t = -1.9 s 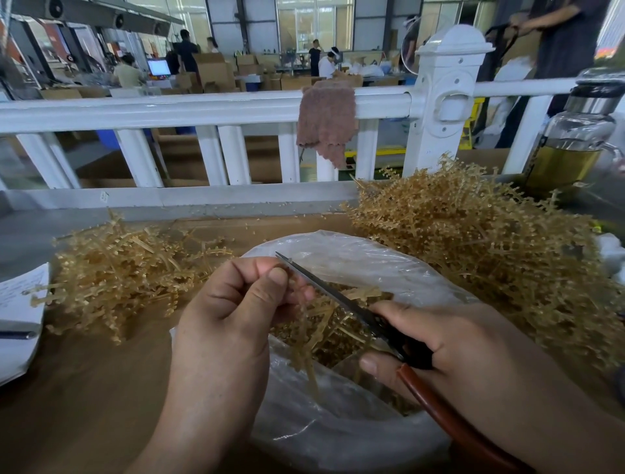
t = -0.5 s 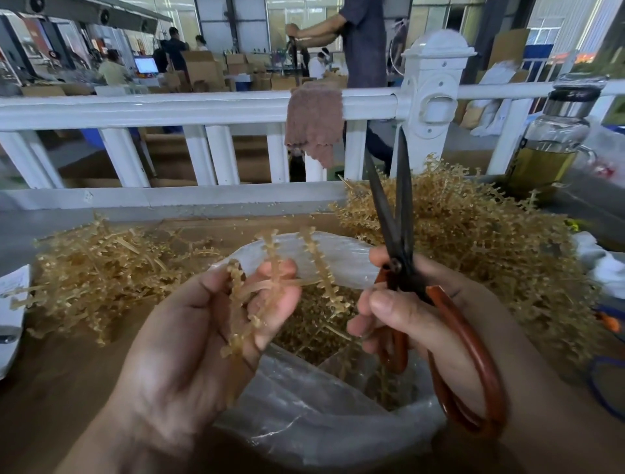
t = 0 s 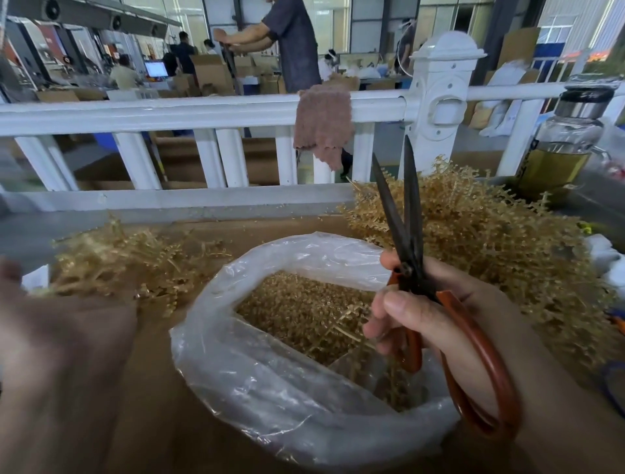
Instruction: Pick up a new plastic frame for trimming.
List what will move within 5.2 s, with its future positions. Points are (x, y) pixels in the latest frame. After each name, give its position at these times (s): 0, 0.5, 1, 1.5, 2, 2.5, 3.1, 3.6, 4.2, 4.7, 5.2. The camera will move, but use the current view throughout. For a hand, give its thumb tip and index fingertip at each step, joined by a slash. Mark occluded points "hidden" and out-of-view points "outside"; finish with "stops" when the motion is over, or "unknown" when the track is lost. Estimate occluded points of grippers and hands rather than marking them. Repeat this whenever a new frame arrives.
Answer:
red-handled scissors: (421, 285) (425, 285) (428, 285) (428, 283) (418, 280) (441, 273) (430, 282) (435, 284) (436, 284) (429, 289) (417, 296)
amber plastic frame: (340, 329) (340, 329) (349, 335) (302, 273) (321, 269) (345, 288) (327, 305) (325, 313) (325, 306) (345, 307) (344, 325)

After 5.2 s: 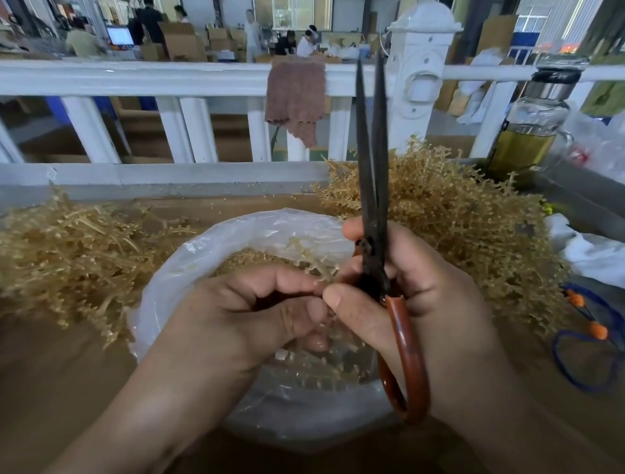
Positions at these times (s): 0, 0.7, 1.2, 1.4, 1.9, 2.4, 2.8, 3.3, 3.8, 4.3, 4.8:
red-handled scissors: (375, 264) (366, 284) (347, 301) (349, 301) (357, 307) (363, 306) (363, 307) (360, 305) stops
amber plastic frame: (314, 303) (214, 250) (219, 253) (223, 253) (234, 263) (235, 266) (236, 264) (234, 261) stops
left hand: (343, 327)/(331, 304) (227, 245)/(212, 248) (211, 239)/(204, 246) (215, 241)/(205, 245) (224, 250)/(219, 255) (227, 248)/(222, 255) (227, 247)/(222, 254) (222, 244)/(213, 255) (226, 248)/(213, 248) (217, 242)/(211, 250) (215, 243)/(206, 249)
right hand: (321, 298)/(335, 229) (326, 316)/(321, 245) (311, 350)/(316, 297) (314, 353)/(316, 293) (326, 350)/(326, 289) (330, 344)/(328, 288) (329, 347)/(329, 291) (325, 340)/(322, 266) (324, 337)/(324, 285) (329, 330)/(314, 284) (327, 332)/(315, 279)

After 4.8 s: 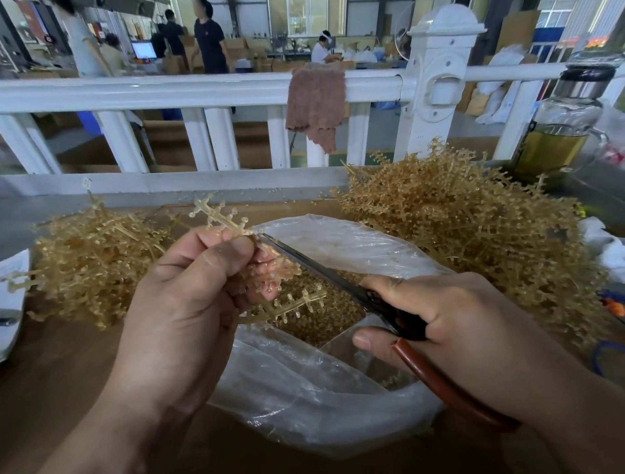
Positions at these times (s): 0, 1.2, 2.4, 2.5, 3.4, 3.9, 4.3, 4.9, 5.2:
amber plastic frame: (264, 266) (264, 270) (262, 271) (264, 271) (275, 268) (276, 269) stops
left hand: (248, 251)/(241, 257) (256, 255)/(252, 261) (258, 260)/(246, 262) (258, 256)/(251, 262) (265, 257)/(258, 262) (275, 260)/(267, 261) (275, 262)/(265, 264) (265, 250)/(262, 256) (259, 245)/(271, 244)
right hand: (359, 340)/(342, 285) (362, 336)/(345, 287) (358, 344)/(356, 292) (358, 342)/(357, 286) (360, 336)/(349, 294) (358, 336)/(356, 303) (357, 332)/(351, 306) (354, 340)/(361, 316) (356, 340)/(355, 302)

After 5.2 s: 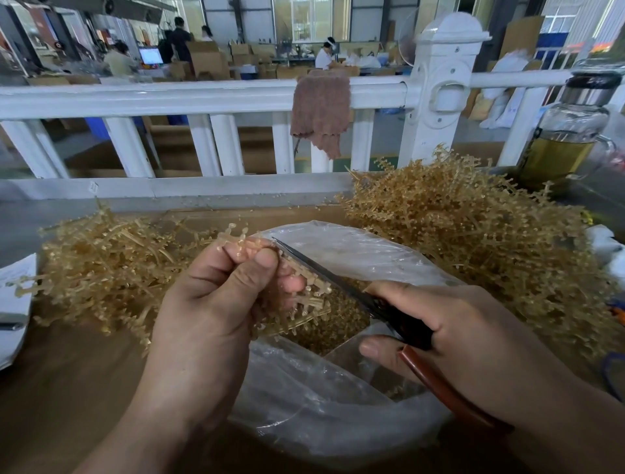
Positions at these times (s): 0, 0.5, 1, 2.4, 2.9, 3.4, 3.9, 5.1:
red-handled scissors: (393, 318) (398, 314) (402, 315) stops
amber plastic frame: (284, 281) (283, 275) (290, 282) (293, 284) (292, 283) (289, 284) (297, 288) (297, 290)
left hand: (266, 253)/(278, 252) (269, 255)/(273, 259) (278, 264)/(272, 273) (281, 269)/(275, 275) (282, 265)/(274, 273) (269, 259)/(278, 271) (279, 260)/(281, 279) (283, 267)/(280, 282)
right hand: (363, 350)/(362, 311) (372, 353)/(362, 300) (376, 357)/(360, 286) (378, 354)/(367, 302) (378, 350)/(369, 305) (378, 359)/(362, 290) (375, 353)/(368, 303) (379, 352)/(368, 301)

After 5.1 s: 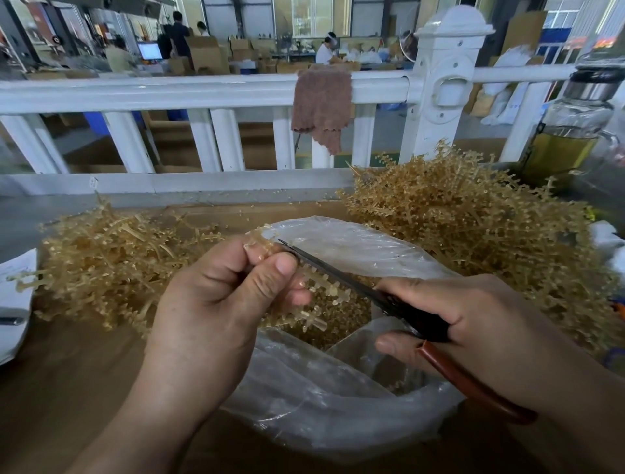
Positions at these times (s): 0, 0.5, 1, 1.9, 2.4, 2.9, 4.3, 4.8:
amber plastic frame: (298, 283) (303, 287) (303, 288) (303, 291) stops
left hand: (284, 260)/(281, 276) (290, 260)/(284, 280) (301, 257)/(285, 269) (285, 250)/(282, 263) (283, 262)/(276, 263) (299, 263)/(282, 265) (283, 261)/(280, 267) (267, 251)/(280, 264)
right hand: (381, 346)/(369, 295) (382, 345)/(364, 299) (380, 348)/(355, 299) (376, 354)/(356, 291) (369, 351)/(343, 292) (375, 348)/(349, 286) (375, 347)/(356, 304) (371, 353)/(349, 297)

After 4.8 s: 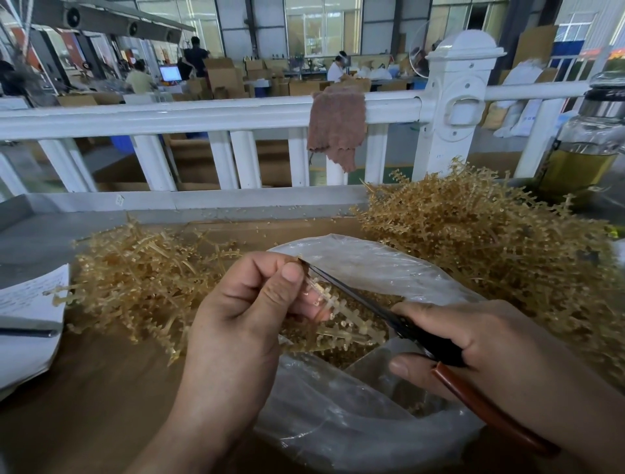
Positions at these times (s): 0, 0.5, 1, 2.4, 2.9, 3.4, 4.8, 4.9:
red-handled scissors: (422, 337) (417, 336) (412, 335) (416, 311) (442, 297) (469, 281) (403, 337) (403, 337)
amber plastic frame: (329, 315) (331, 316) (334, 317) (361, 346) (368, 330) (375, 315) (273, 248) (275, 248)
left hand: (293, 272)/(304, 284) (299, 275)/(311, 290) (299, 273)/(311, 288) (349, 289)/(349, 295) unknown
right hand: (394, 373)/(370, 316) (393, 369)/(376, 300) (389, 364)/(376, 319) (378, 351)/(375, 287) unknown

